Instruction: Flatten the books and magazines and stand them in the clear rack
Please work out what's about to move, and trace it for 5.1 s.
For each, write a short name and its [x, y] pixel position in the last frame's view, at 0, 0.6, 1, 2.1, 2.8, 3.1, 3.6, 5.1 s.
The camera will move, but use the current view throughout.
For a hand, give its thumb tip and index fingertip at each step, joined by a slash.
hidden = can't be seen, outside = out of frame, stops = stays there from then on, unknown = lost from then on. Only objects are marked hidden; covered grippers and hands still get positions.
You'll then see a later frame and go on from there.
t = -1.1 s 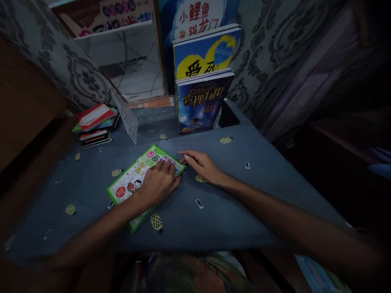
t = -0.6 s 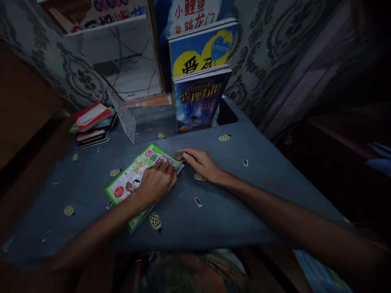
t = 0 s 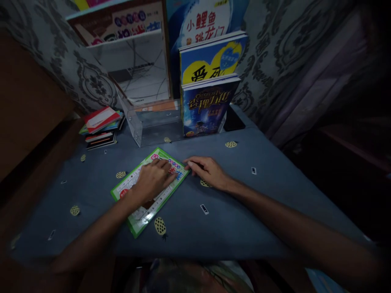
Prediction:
green picture book: [150, 190] [152, 191] [153, 177] [176, 191] [174, 189] [174, 192] [174, 195] [164, 175]
left hand: [174, 173]/[169, 169] [157, 162]/[150, 163] unknown
right hand: [186, 164]/[179, 165] [183, 174]/[176, 158] [184, 168]/[180, 156] [193, 168]/[188, 161] [196, 146]/[189, 154] [194, 162]/[190, 158] [200, 193]/[199, 183] [186, 170]/[183, 174]

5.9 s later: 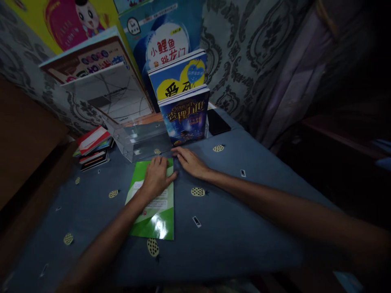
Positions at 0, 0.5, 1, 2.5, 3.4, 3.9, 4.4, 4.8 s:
green picture book: [152, 195] [149, 195] [150, 195] [150, 180] [148, 184] [145, 185] [145, 185] [150, 184]
left hand: [175, 169]/[169, 166] [171, 168]/[169, 168] [171, 168]/[168, 168] [170, 216]/[173, 201] [170, 217]/[173, 201] unknown
right hand: [177, 155]/[169, 152] [177, 155]/[170, 153] [177, 156]/[170, 153] [170, 171]/[163, 167] [174, 203]/[169, 207] [174, 205]/[168, 208] [171, 200]/[169, 206] [156, 184]/[152, 170]

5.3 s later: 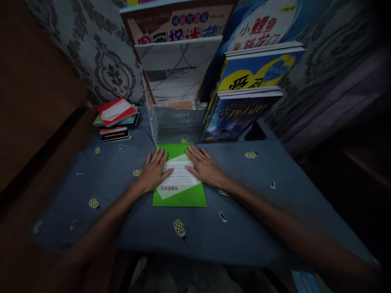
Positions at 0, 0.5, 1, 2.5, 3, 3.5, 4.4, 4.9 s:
green picture book: [178, 173] [178, 179] [190, 212] [188, 150] [184, 147] [183, 133] [172, 35] [174, 1]
left hand: [173, 169]/[168, 153] [174, 175]/[170, 157] [182, 202]/[178, 177] [168, 118]/[180, 141] [168, 127]/[179, 129] unknown
right hand: [185, 167]/[183, 151] [192, 203]/[185, 177] [218, 274]/[201, 217] [207, 142]/[199, 147] [201, 134]/[191, 141] [201, 118]/[194, 129] [209, 31]/[205, 55] outside/[211, 20]

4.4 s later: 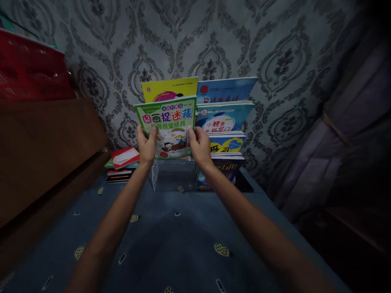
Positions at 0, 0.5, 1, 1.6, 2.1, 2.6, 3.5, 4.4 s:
green picture book: [170, 129] [171, 120] [173, 122] [170, 130] [172, 135] stops
left hand: [155, 126]/[151, 127] [154, 118]/[151, 115] [157, 119]/[153, 116] [157, 128]/[152, 129] [160, 133]/[153, 127] [159, 131]/[154, 127] [154, 130]/[154, 126] [152, 127]/[154, 125]
right hand: [189, 129]/[188, 137] [191, 120]/[189, 126] [192, 122]/[191, 130] [185, 138]/[184, 132] [184, 147]/[192, 131] [186, 149]/[188, 135] unknown

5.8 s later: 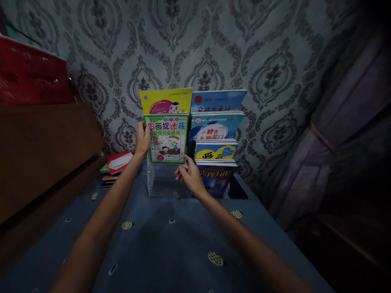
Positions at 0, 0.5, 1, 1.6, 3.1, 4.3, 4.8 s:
left hand: [150, 123]/[149, 123] [150, 127]/[150, 129] [151, 128]/[151, 131] [150, 128]/[150, 129] [148, 135]/[149, 133] [128, 172]/[123, 163] [121, 174]/[122, 173]
right hand: [178, 166]/[181, 152] [177, 161]/[186, 149] [176, 159]/[184, 148] [176, 158]/[185, 148] [171, 193]/[173, 179] [171, 209]/[170, 193] [170, 209]/[168, 195]

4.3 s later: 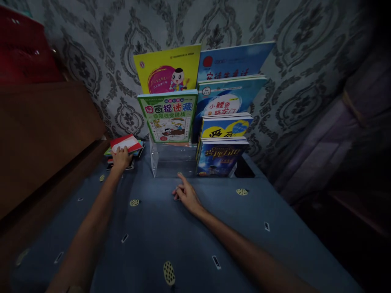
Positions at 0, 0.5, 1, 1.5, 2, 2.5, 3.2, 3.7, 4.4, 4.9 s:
red and white booklet: [125, 145] [124, 147] [126, 153] [125, 161] [130, 184] [133, 192] [135, 211] [149, 227] [183, 220] [184, 219]
left hand: [131, 155]/[126, 147] [124, 158]/[126, 156] [126, 166]/[127, 154] [123, 177]/[128, 167] [122, 205]/[134, 192] [129, 174]/[128, 169] [132, 188]/[131, 181] [149, 198]/[149, 187] [178, 191]/[178, 182] [178, 194]/[181, 185]
right hand: [176, 188]/[174, 174] [175, 188]/[172, 176] [175, 189]/[171, 178] [175, 189]/[170, 180] [175, 190]/[169, 184] [175, 190]/[168, 186] [175, 190]/[168, 186] [176, 188]/[169, 182] [185, 194]/[177, 189] [187, 195]/[183, 185]

